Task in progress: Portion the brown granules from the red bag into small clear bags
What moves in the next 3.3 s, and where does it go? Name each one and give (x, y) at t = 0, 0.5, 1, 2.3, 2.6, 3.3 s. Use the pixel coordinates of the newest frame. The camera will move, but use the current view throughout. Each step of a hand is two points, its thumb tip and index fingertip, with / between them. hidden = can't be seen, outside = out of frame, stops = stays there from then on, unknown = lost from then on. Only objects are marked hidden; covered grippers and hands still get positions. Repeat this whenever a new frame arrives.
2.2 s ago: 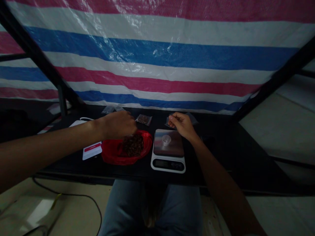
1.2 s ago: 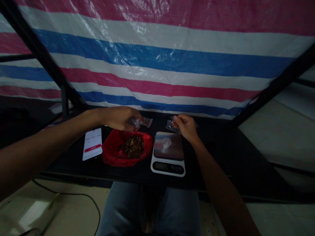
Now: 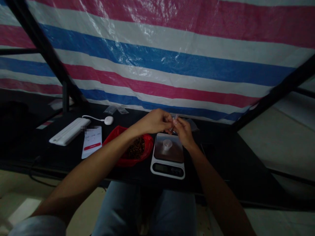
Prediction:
small clear plastic bag: (173, 123) (169, 125) (167, 128) (127, 137) stops
left hand: (173, 125)/(172, 129) (168, 127)/(169, 131) (173, 137)/(173, 119) (126, 137)/(126, 132) (124, 136)/(123, 131) (124, 137)/(125, 133)
right hand: (173, 120)/(170, 126) (169, 124)/(170, 132) (171, 126)/(174, 135) (174, 121)/(172, 131) stops

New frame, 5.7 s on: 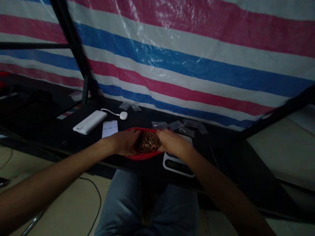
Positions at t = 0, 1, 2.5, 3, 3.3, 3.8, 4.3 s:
left hand: (139, 152)/(144, 134) (149, 141)/(151, 135) (154, 139)/(154, 132) (154, 140)/(154, 133) (152, 141)/(156, 134) (150, 142)/(153, 134) (145, 139)/(150, 137)
right hand: (160, 149)/(157, 139) (155, 139)/(152, 137) (180, 141)/(176, 136) (180, 143)/(176, 139) (180, 144)/(178, 139) (178, 138)/(175, 137) (154, 140)/(152, 137)

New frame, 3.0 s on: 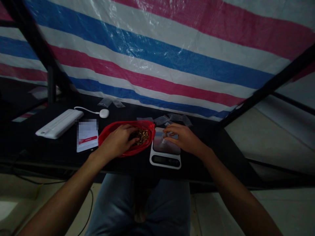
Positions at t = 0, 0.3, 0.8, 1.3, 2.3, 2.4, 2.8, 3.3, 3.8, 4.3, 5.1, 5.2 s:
left hand: (138, 137)/(139, 129) (137, 138)/(141, 130) (134, 140)/(137, 131) (130, 137)/(134, 134) (132, 136)/(135, 136) (132, 136)/(135, 136) (133, 135)/(136, 135) (135, 135)/(139, 134) (132, 138)/(135, 137) stops
right hand: (165, 138)/(161, 134) (165, 138)/(163, 134) (163, 132)/(160, 132) (139, 137)/(137, 135) (158, 129)/(155, 130) (163, 131)/(160, 131) (166, 136)/(164, 137) (160, 128)/(154, 130) (140, 137)/(137, 138) (162, 134)/(158, 135) (168, 138)/(164, 142) (168, 138)/(164, 141)

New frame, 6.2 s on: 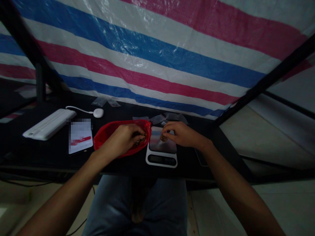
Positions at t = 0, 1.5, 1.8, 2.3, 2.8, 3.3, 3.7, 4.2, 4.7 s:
left hand: (144, 136)/(146, 136) (161, 136)/(173, 130) (161, 137)/(172, 130) (152, 139)/(157, 130) (152, 142)/(159, 136) (162, 133)/(167, 126) (161, 133)/(168, 126) (160, 132)/(168, 126) (159, 130)/(167, 125)
right hand: (164, 134)/(161, 140) (171, 147)/(169, 147) (169, 138)/(166, 138) (168, 143)/(167, 143) (167, 144)/(166, 146) (164, 137)/(164, 138) (170, 136)/(168, 138) (172, 137)/(171, 141) (173, 138)/(170, 140)

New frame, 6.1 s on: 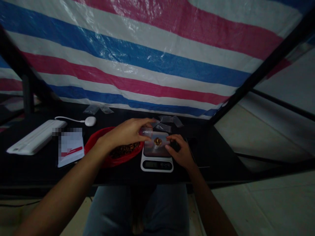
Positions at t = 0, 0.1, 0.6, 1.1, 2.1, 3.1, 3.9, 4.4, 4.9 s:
small clear plastic bag: (146, 132) (148, 139) (151, 140) (153, 136) (144, 117) (149, 121) stops
small clear plastic cup: (158, 142) (158, 142) (160, 141) (164, 135) (159, 142) hidden hidden (157, 143) (157, 143)
left hand: (151, 139)/(156, 122) (151, 145)/(158, 127) (156, 148)/(159, 128) (162, 144)/(160, 123) (148, 117)/(148, 108) (152, 123)/(152, 114) (135, 117)/(137, 118) stops
right hand: (167, 145)/(165, 139) (163, 147)/(163, 140) (159, 146)/(159, 140) (164, 141)/(161, 137) (159, 147)/(159, 137) unknown

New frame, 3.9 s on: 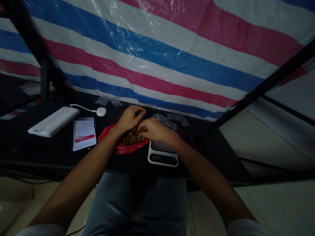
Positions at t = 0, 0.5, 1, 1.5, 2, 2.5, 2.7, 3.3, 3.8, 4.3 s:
left hand: (145, 112)/(146, 113) (146, 114)/(147, 115) (146, 112)/(147, 112) (160, 137)/(157, 132) (162, 141)/(162, 140) (159, 138)/(157, 139) (159, 137)/(158, 139) (157, 123)/(156, 124) (161, 127)/(162, 126) (170, 136)/(173, 134)
right hand: (142, 133)/(137, 134) (164, 129)/(160, 130) (138, 131)/(138, 132) (165, 128)/(161, 128) (172, 128)/(170, 128) (182, 146)/(181, 146) (183, 152)/(183, 153) (181, 162)/(175, 162) (184, 156)/(181, 152) (176, 136)/(172, 134)

